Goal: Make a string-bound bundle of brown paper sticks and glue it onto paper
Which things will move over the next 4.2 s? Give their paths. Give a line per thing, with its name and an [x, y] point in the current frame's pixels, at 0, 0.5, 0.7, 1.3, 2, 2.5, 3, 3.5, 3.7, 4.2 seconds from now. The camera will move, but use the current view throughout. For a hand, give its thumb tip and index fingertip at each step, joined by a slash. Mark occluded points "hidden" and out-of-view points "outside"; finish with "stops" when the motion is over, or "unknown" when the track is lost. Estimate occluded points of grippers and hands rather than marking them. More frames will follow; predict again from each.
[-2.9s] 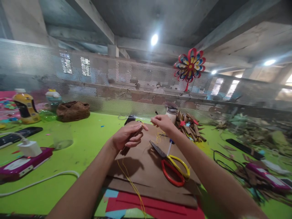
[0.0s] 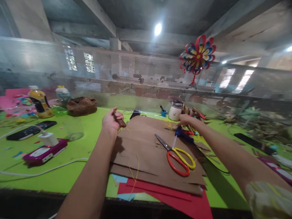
bundle of brown paper sticks: [120, 120] [132, 125] [136, 119] [130, 107] [126, 114] [125, 116] [127, 117] [129, 118] [135, 121] [153, 129]
yellow string: [136, 170] [137, 173] [138, 166] [146, 143] [139, 149] [133, 159] [132, 164] [139, 164] [142, 171] [147, 171]
left hand: [114, 109]/[116, 108] [133, 110]/[139, 109] [133, 108]/[138, 107] [122, 97]/[127, 95] [122, 102]/[126, 101] [123, 103]/[126, 102] [125, 105]/[128, 103] [129, 107]/[133, 106] [134, 108]/[139, 108] [158, 116]/[161, 116]
right hand: [175, 120]/[177, 118] [145, 121]/[142, 128] [148, 125]/[144, 128] [142, 152]/[141, 154] [138, 170]/[139, 179] [132, 199]/[143, 202] outside/[147, 216] [159, 194]/[159, 197] [162, 142]/[164, 150] [152, 135]/[153, 144]

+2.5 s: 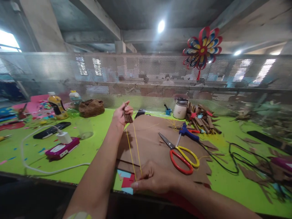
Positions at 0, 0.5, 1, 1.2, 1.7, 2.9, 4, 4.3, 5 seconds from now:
bundle of brown paper sticks: [128, 116] [129, 116] [132, 117] [137, 120] [154, 127] [157, 130] [149, 133] [138, 128] [125, 126]
yellow string: [135, 155] [134, 160] [139, 160] [145, 167] [148, 167] [149, 168] [144, 178] [157, 128] [149, 131]
left hand: [126, 103]/[128, 102] [128, 105]/[129, 103] [131, 106]/[134, 106] [136, 108]/[140, 107] [158, 114]/[162, 114] [165, 129]/[165, 131] [155, 139]/[155, 143] [143, 133]/[145, 133] [129, 132]/[129, 131]
right hand: [132, 191]/[143, 194] [133, 213]/[147, 207] [155, 188]/[157, 191] [162, 139]/[164, 147] [152, 133]/[154, 142] [160, 133]/[159, 138] [157, 145]/[157, 148] [181, 133]/[179, 139] [170, 124]/[169, 130]

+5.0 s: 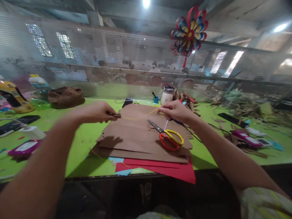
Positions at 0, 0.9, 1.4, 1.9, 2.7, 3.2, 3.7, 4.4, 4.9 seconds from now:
bundle of brown paper sticks: [112, 116] hidden hidden [139, 133] [139, 133] [141, 130] [142, 123] [144, 129] [143, 128]
yellow string: [139, 119] hidden hidden [150, 136] [150, 136] [153, 135] [156, 128] [160, 127] [157, 131]
thin brown paper strip: hidden hidden [154, 125] [151, 122] [146, 117] hidden hidden hidden hidden
right hand: [160, 110]/[158, 116] [153, 127]/[151, 128] [148, 115]/[150, 114] [140, 118]/[141, 115] [138, 107]/[139, 107] unknown

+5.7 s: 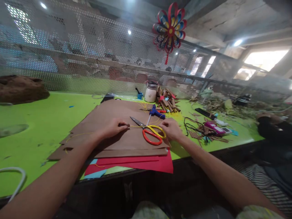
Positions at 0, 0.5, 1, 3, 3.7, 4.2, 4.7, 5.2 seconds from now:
yellow string: [139, 127] [138, 128] [136, 126] [136, 129] [135, 125] [133, 127] [134, 128] [135, 126]
right hand: [160, 124]/[160, 128] [156, 129]/[158, 132] [188, 99]/[191, 101] [169, 92]/[171, 97] [164, 110]/[164, 117] [164, 112]/[164, 120] stops

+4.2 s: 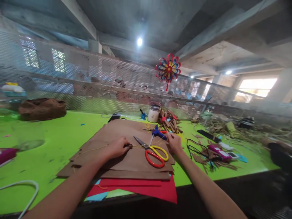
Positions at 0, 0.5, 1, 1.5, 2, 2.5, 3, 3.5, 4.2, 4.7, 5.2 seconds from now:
yellow string: [139, 147] [140, 147] [141, 146] [142, 147] [143, 147] [99, 161] stops
red paper sheet: [141, 187] [141, 187] [141, 187] [141, 187] [141, 187] [156, 173] [159, 159] [158, 147] stops
stack of large brown paper sheets: [123, 156] [123, 156] [123, 156] [123, 156] [123, 156] [132, 147] [130, 143] [127, 141] stops
left hand: [132, 146]/[130, 148] [132, 147]/[131, 148] [132, 147]/[131, 149] [133, 147]/[133, 147] [132, 148]/[134, 143] [150, 187]/[154, 166] [137, 164]/[138, 167] [136, 156]/[139, 158] stops
right hand: [168, 133]/[168, 141] [169, 133]/[169, 141] [169, 134]/[169, 140] [180, 174]/[174, 167] [181, 192]/[169, 178] [176, 173]/[170, 172] [174, 152]/[170, 153] [156, 178]/[153, 168] [157, 173]/[156, 173] [154, 176]/[150, 174] [152, 173]/[149, 172]

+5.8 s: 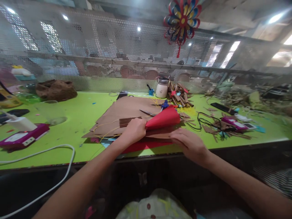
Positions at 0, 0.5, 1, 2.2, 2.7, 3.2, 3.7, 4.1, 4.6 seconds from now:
bundle of brown paper sticks: [130, 122] [130, 122] [131, 120] [135, 129] [138, 130] stops
yellow string: [107, 133] [107, 133] [146, 119] [152, 123] [152, 124] [148, 126] [152, 122] [152, 122] [154, 124]
small brown paper sheet: [167, 135] [187, 109] [151, 132] [155, 125] stops
blue hot glue gun: [166, 105] [166, 105] [166, 105] [166, 105] [166, 105] [166, 105] [165, 106] [165, 106] [177, 94]
red paper sheet: [164, 119] [158, 151] stops
left hand: [144, 126]/[145, 129] [151, 138]/[146, 131] [137, 120]/[136, 122] [141, 128]/[142, 130] [143, 130]/[144, 131] [142, 130]/[141, 131] [142, 129]/[142, 131] [141, 129]/[142, 130] [139, 129]/[142, 131]
right hand: [175, 139]/[170, 139] [204, 96]/[203, 97] [153, 141]/[152, 143] [159, 134]/[157, 137] [158, 135]/[158, 139] [153, 121]/[151, 122] [169, 108]/[168, 108] [169, 109]/[168, 109] [178, 100]/[178, 99]

